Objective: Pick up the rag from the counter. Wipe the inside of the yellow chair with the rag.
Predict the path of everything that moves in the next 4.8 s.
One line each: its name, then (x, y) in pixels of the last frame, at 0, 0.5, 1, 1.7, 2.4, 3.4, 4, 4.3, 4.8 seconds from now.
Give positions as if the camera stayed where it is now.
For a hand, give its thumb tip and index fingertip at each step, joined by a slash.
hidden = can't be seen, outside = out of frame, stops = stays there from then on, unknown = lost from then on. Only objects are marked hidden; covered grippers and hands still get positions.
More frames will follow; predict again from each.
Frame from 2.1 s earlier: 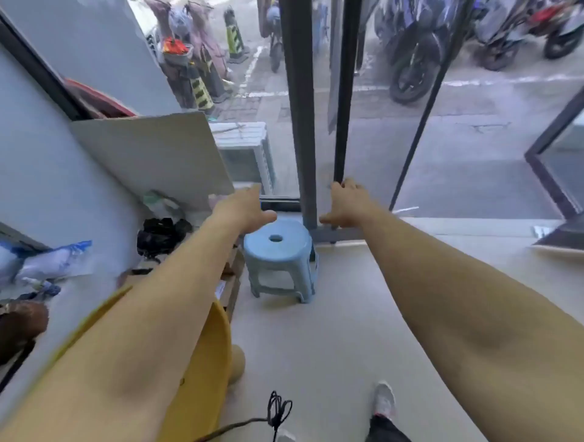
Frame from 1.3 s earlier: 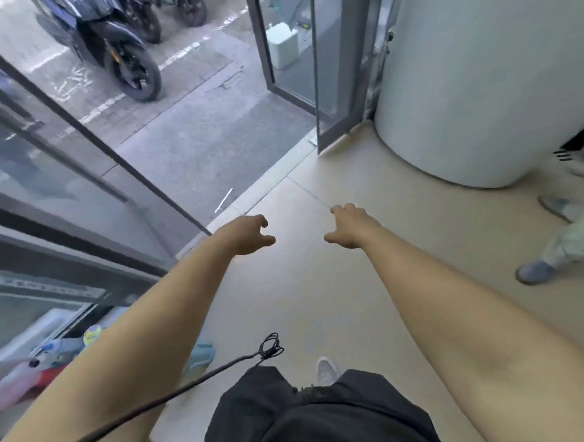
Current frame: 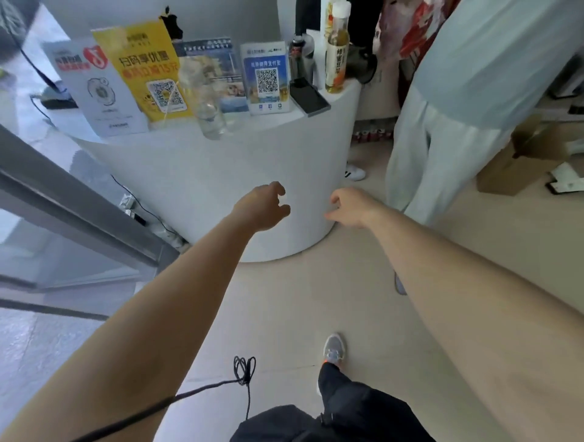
dark gray rag: (361, 65) (361, 65) (355, 53) (402, 101) (339, 226) outside hidden hidden hidden
left hand: (288, 206)/(281, 193) (357, 95)/(351, 85) (372, 90)/(370, 87) (397, 81)/(383, 91) (332, 213)/(318, 222) outside unknown
right hand: (327, 214)/(337, 205) (368, 95)/(373, 79) (372, 84)/(351, 60) (403, 72)/(391, 86) (340, 211)/(329, 215) outside unknown

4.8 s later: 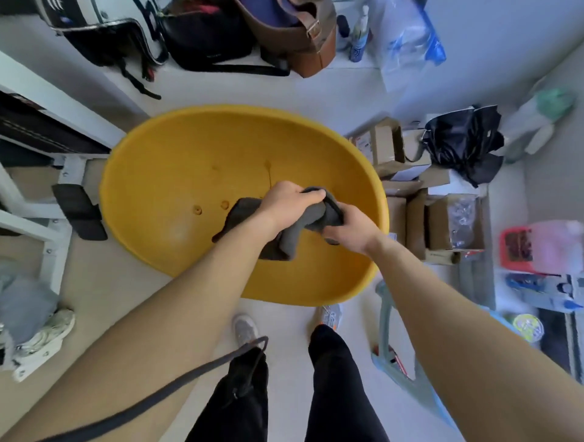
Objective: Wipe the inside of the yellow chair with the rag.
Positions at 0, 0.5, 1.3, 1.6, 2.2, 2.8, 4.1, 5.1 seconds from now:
dark gray rag: (290, 228) (327, 180) (320, 219) (312, 223) (298, 245) (269, 238) (303, 212) (270, 142)
left hand: (325, 188)/(304, 213) (306, 190)/(312, 176) (301, 253)/(303, 238) (301, 243)/(302, 236) (297, 260)/(292, 263) (263, 245)/(264, 247) (284, 201)/(287, 205) (249, 203)/(254, 210)
right hand: (322, 232)/(317, 220) (348, 197)/(344, 186) (320, 220)/(316, 200) (309, 240)/(313, 218) (296, 262)/(300, 242) (275, 252)/(272, 236) (313, 222)/(303, 213) (285, 152)/(278, 139)

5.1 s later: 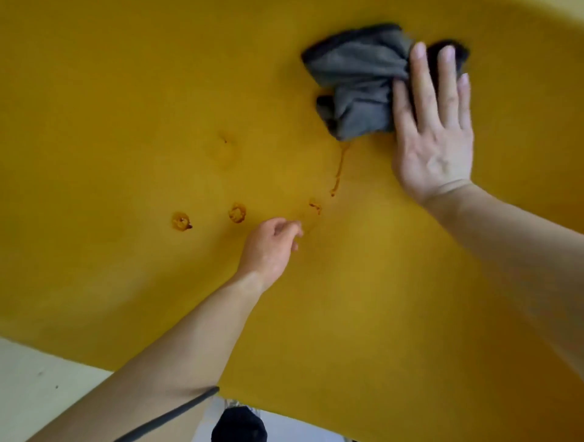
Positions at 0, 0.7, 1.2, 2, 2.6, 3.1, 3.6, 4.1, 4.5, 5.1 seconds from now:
dark gray rag: (376, 82) (315, 163) (333, 204) (231, 343) (232, 338) (215, 265) (202, 294) (117, 271) outside (215, 312)
left hand: (297, 225)/(303, 239) (270, 245)/(276, 256) (247, 260)/(262, 278) (175, 283)/(171, 279) (219, 318)/(212, 320) (224, 257)/(222, 250) (206, 319)/(223, 294) (140, 310)/(138, 286) (2, 225)/(24, 216) (212, 303)/(233, 289)
right hand: (412, 115)/(404, 76) (328, 193)/(322, 163) (349, 223)/(340, 195) (235, 366)/(222, 340) (248, 364)/(237, 327) (288, 299)/(298, 272) (273, 305)/(284, 280) (191, 332)/(202, 298) (164, 323)/(166, 289) (257, 296)/(255, 282)

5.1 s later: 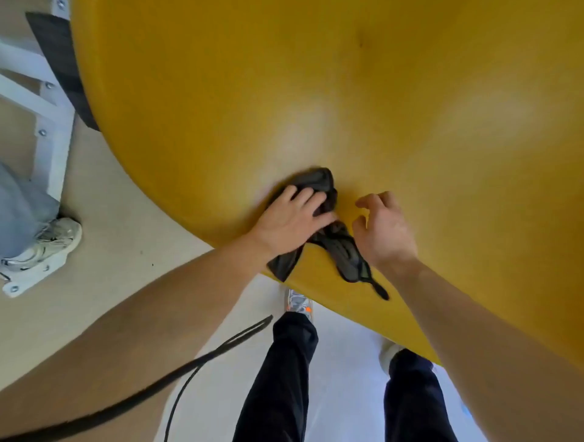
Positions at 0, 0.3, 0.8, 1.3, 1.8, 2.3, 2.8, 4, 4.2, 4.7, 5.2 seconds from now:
dark gray rag: (315, 223) (297, 50) (309, 58) (375, 221) outside (275, 169) outside outside (347, 9) outside (559, 23)
left hand: (315, 215)/(333, 207) (301, 49)/(294, 11) (298, 34)/(315, 12) (365, 218)/(379, 219) outside (284, 137)/(276, 106) outside outside outside outside outside
right hand: (363, 216)/(360, 203) (383, 171)/(373, 164) (438, 174)/(426, 167) (449, 185)/(434, 179) (429, 142)/(411, 139) (278, 102)/(290, 125) outside outside outside outside outside

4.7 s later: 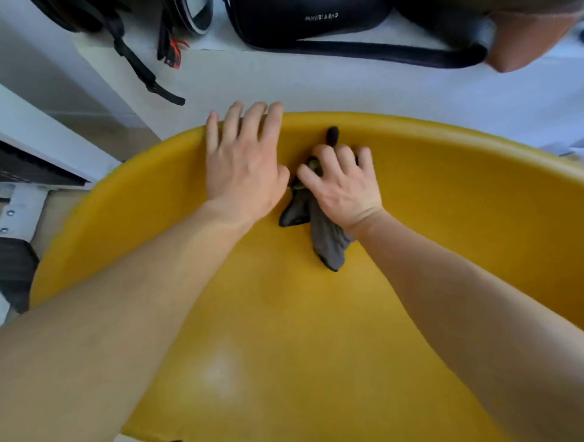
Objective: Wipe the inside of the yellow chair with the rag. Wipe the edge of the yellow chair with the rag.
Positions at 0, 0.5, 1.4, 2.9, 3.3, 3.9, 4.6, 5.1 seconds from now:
dark gray rag: (321, 210) (381, 242) (473, 209) (385, 340) (285, 403) (201, 432) (23, 369) (72, 317)
left hand: (277, 163)/(273, 105) (341, 222)/(317, 190) (479, 183)/(445, 191) (331, 362)/(333, 365) (250, 352)/(254, 356) outside/(179, 403) outside (52, 332)/(56, 315)
right hand: (323, 167)/(314, 170) (390, 227)/(382, 205) outside (405, 351)/(394, 334) (316, 432)/(298, 410) (213, 432)/(221, 424) (71, 345)/(116, 298) (102, 378)/(125, 348)

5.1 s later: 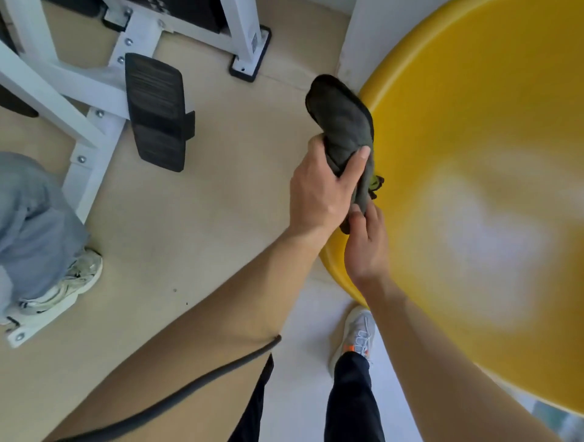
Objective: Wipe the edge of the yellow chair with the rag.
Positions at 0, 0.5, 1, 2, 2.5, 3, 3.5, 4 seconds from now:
dark gray rag: (345, 141) (348, 264) (355, 130) (418, 65) (385, 120) (418, 98) (443, 57) (430, 83)
left hand: (361, 143)/(330, 135) (345, 263)/(332, 261) (339, 117)/(328, 117) (419, 38)/(383, 47) (388, 87)/(349, 92) (470, 5)/outside (480, 12)/outside outside
right hand: (356, 206)/(350, 192) (364, 274)/(372, 250) (369, 145)/(394, 111) (437, 109)/(437, 73) outside (548, 26)/outside (542, 43)/outside outside

